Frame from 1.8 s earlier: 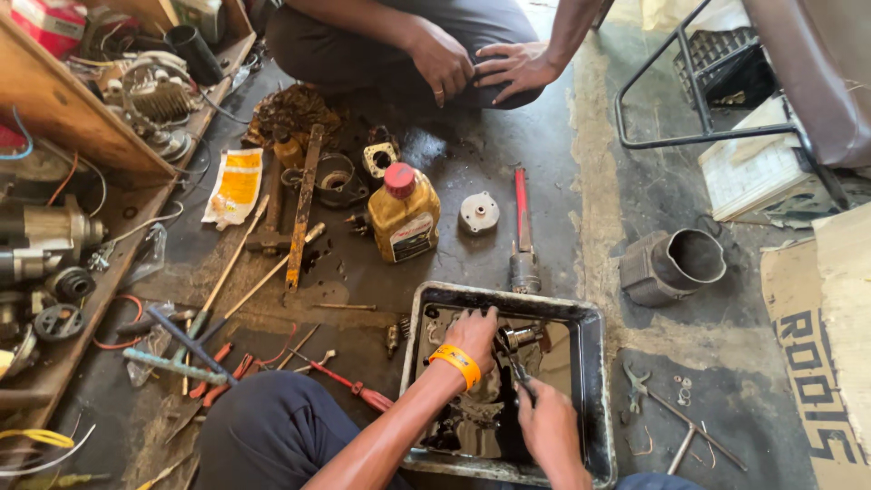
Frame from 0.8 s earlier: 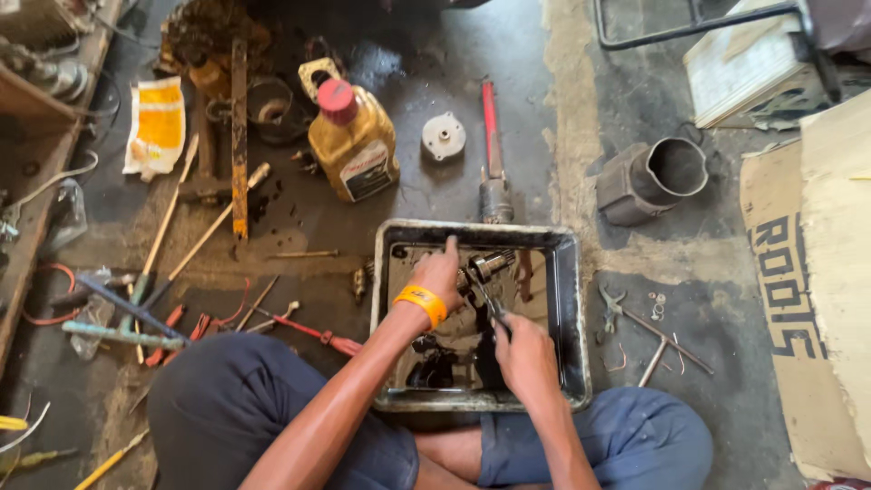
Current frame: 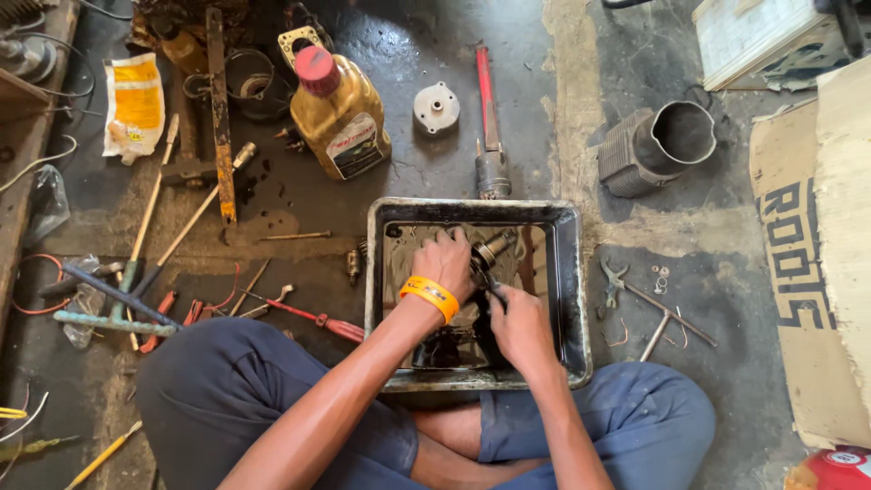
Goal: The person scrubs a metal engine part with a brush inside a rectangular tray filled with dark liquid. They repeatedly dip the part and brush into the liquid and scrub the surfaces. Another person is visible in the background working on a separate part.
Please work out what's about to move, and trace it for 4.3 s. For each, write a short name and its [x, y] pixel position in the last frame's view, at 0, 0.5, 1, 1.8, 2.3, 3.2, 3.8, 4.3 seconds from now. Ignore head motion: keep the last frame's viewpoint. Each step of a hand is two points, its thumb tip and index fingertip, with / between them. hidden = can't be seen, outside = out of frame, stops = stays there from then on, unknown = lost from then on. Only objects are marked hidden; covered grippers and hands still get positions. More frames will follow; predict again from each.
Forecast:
metal engine shaft part: [461, 263] [478, 274] [466, 264] [453, 268] [451, 265] [450, 272] [453, 267] [452, 259]
dark-handled cleaning brush: [490, 283] [532, 293] [520, 281] [523, 275] [523, 271] [524, 281] [507, 290] [513, 282]
left hand: [465, 276]/[451, 238] [484, 294]/[471, 256] [467, 283]/[469, 249] [472, 272]/[476, 234] [474, 274]/[476, 233] [470, 277]/[475, 234] [474, 275]/[472, 242] [463, 256]/[468, 225]
right hand: [496, 295]/[496, 286] [535, 305]/[533, 317] [521, 289]/[523, 281] [521, 297]/[522, 292] [522, 297]/[521, 294] [530, 293]/[530, 291] [513, 298]/[513, 292] [515, 300]/[514, 293]

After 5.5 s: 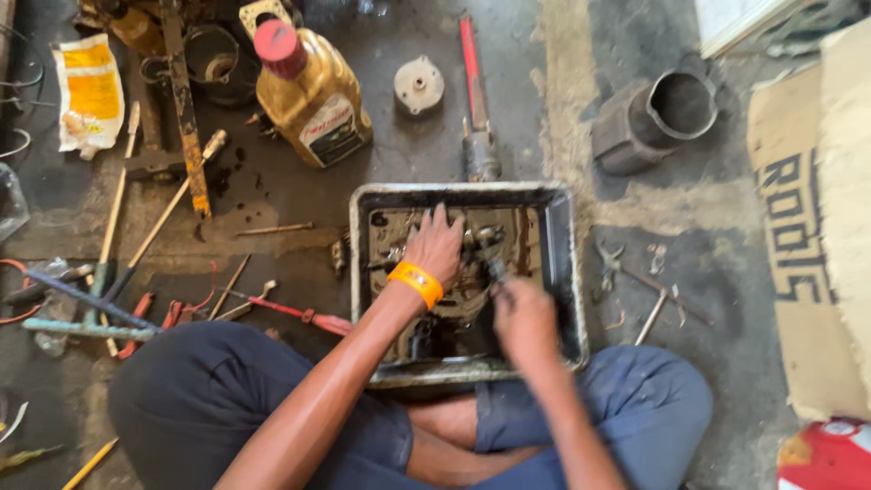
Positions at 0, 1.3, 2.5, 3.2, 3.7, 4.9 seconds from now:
metal engine shaft part: [435, 249] [432, 230] [430, 237] [436, 243] stops
left hand: [455, 252]/[455, 218] [445, 234]/[453, 200] [449, 238]/[449, 209] [450, 271]/[444, 221] [448, 262]/[448, 203] [462, 270]/[450, 206]
right hand: [505, 289]/[504, 284] [499, 283]/[497, 281] [497, 276]/[498, 267] [504, 272]/[503, 266] [496, 277]/[496, 269] [504, 273]/[503, 265]

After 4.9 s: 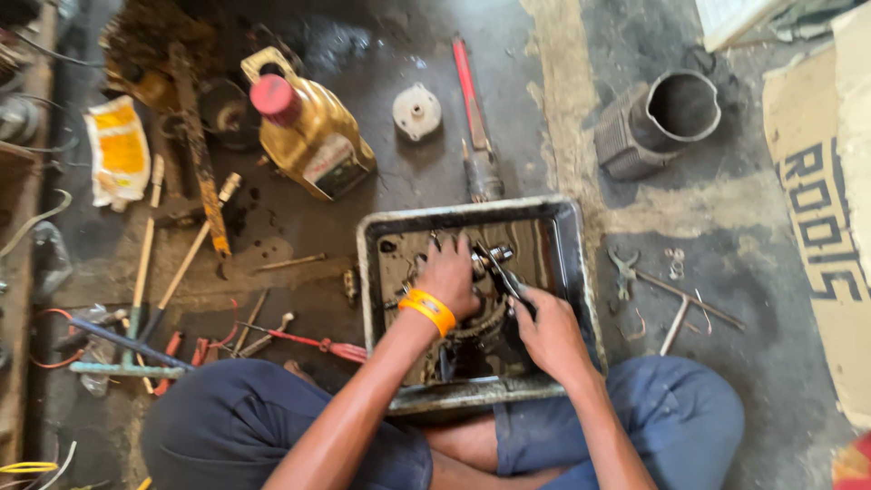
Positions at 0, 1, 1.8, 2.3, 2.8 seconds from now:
dark-handled cleaning brush: [508, 282] [520, 278] [496, 303] [516, 297] [520, 283]
left hand: [475, 297]/[459, 233] [475, 289]/[462, 230] [467, 283]/[457, 225] stops
right hand: [515, 300]/[516, 291] [524, 304]/[520, 297] [508, 309]/[510, 306] [524, 318]/[519, 312] [530, 312]/[525, 309]

